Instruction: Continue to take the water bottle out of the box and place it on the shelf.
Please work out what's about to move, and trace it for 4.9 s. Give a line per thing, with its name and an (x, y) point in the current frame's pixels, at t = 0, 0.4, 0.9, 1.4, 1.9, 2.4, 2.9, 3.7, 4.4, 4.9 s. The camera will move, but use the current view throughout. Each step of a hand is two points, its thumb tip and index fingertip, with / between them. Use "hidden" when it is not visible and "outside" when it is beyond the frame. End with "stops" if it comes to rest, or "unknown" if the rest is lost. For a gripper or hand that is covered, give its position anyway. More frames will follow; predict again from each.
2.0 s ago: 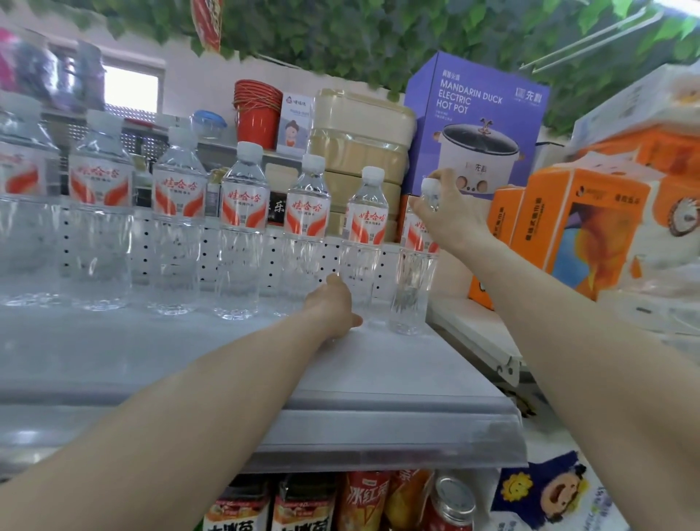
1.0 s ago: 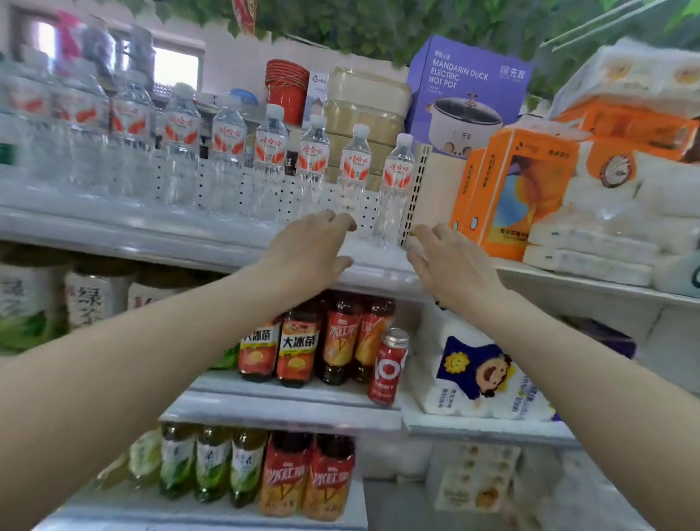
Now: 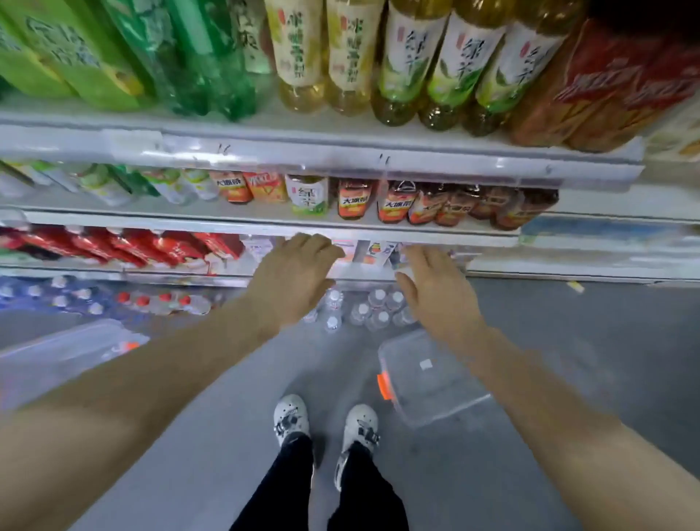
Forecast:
clear water bottle with red and white label: (332, 323) (332, 323) (328, 322) (335, 326) (333, 250) hidden hidden hidden hidden hidden
left hand: (319, 290)/(328, 260) (305, 345)/(311, 320) (299, 336)/(303, 314) (300, 355)/(301, 328) (336, 330)/(321, 272) (420, 172)/(363, 15) unknown
right hand: (403, 274)/(408, 256) (349, 325)/(351, 310) (329, 328)/(333, 317) (342, 317)/(347, 307) (337, 183)/(348, 163) unknown

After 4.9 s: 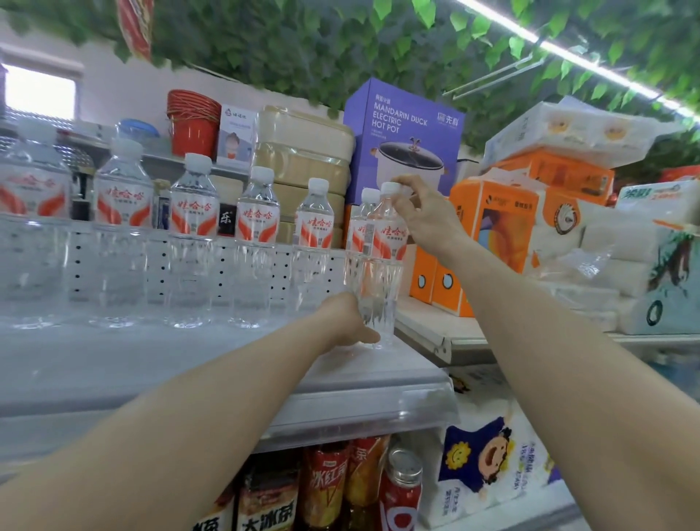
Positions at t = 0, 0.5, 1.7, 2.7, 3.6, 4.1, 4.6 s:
left hand: (378, 336)/(357, 315) (363, 333)/(349, 308) outside outside unknown
right hand: (394, 190)/(390, 179) (397, 209)/(399, 184) outside outside outside outside (329, 288)/(347, 258)

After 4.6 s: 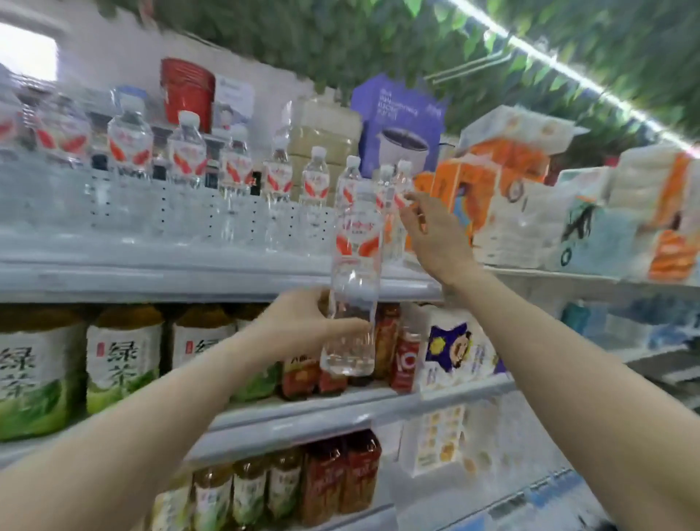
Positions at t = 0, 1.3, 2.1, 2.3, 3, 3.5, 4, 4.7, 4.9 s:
clear water bottle with red and white label: (355, 279) (365, 209) (372, 209) stops
left hand: (371, 326)/(355, 317) (375, 247)/(352, 234) (360, 249)/(348, 215) (351, 266)/(348, 232) outside outside outside outside outside
right hand: (403, 207)/(404, 197) (401, 172)/(402, 157) (405, 215)/(409, 191) (404, 247)/(406, 226) outside outside outside outside outside

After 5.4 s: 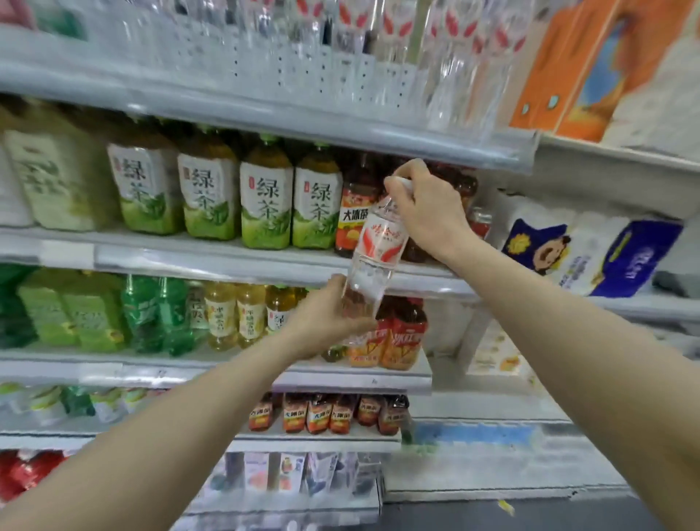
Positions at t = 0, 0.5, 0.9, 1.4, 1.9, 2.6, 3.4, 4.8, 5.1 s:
clear water bottle with red and white label: (375, 257) (379, 29) outside (402, 29) (403, 36) (402, 41) stops
left hand: (380, 325)/(358, 292) (388, 116)/(358, 96) (411, 31)/(371, 31) (406, 90)/(384, 77) (411, 95)/(387, 81) (409, 102)/(378, 84) (359, 85)/(348, 50) outside outside
right hand: (389, 176)/(394, 179) outside outside outside outside outside (439, 60)/(445, 26) (318, 509)/(317, 489) outside/(315, 515)

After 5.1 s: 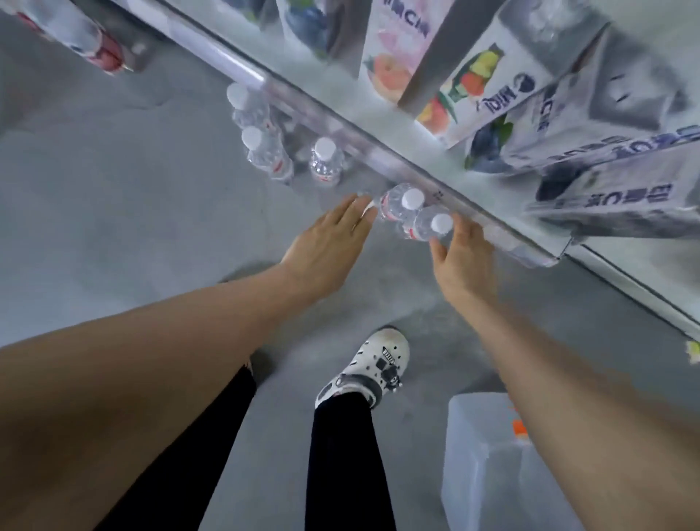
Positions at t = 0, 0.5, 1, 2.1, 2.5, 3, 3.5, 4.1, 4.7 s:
clear water bottle with red and white label: (425, 224) (421, 228) outside hidden hidden hidden hidden hidden hidden
left hand: (337, 261)/(361, 213) (341, 261)/(361, 207) (378, 403)/(419, 220) unknown
right hand: (437, 238)/(457, 214) (437, 229)/(448, 218) outside unknown

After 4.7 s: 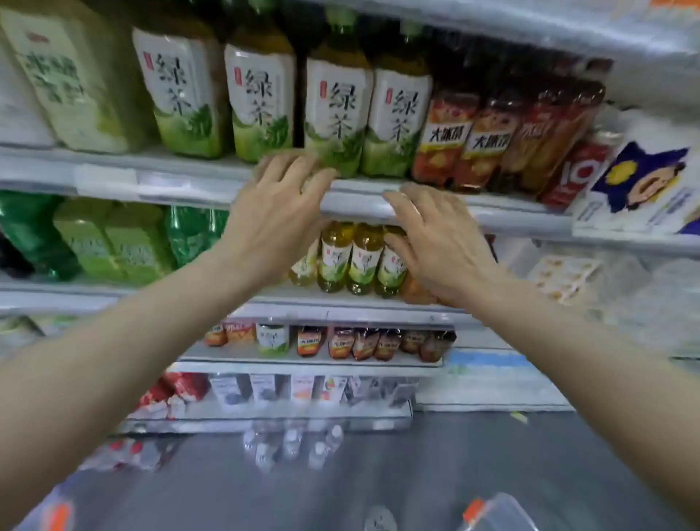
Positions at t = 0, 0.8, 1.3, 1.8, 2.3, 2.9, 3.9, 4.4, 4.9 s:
clear water bottle with red and white label: (318, 454) (318, 454) (318, 454) (316, 457) (307, 417) (306, 144) outside outside outside
left hand: (325, 220)/(322, 170) (316, 478)/(311, 450) (323, 469)/(315, 447) (320, 469)/(313, 448) (317, 428)/(303, 399) (330, 108)/(299, 45) outside outside outside
right hand: (390, 233)/(394, 193) (350, 443)/(348, 423) (337, 452)/(330, 432) (341, 454)/(331, 431) (341, 405)/(329, 379) (326, 186)/(307, 217) outside outside outside

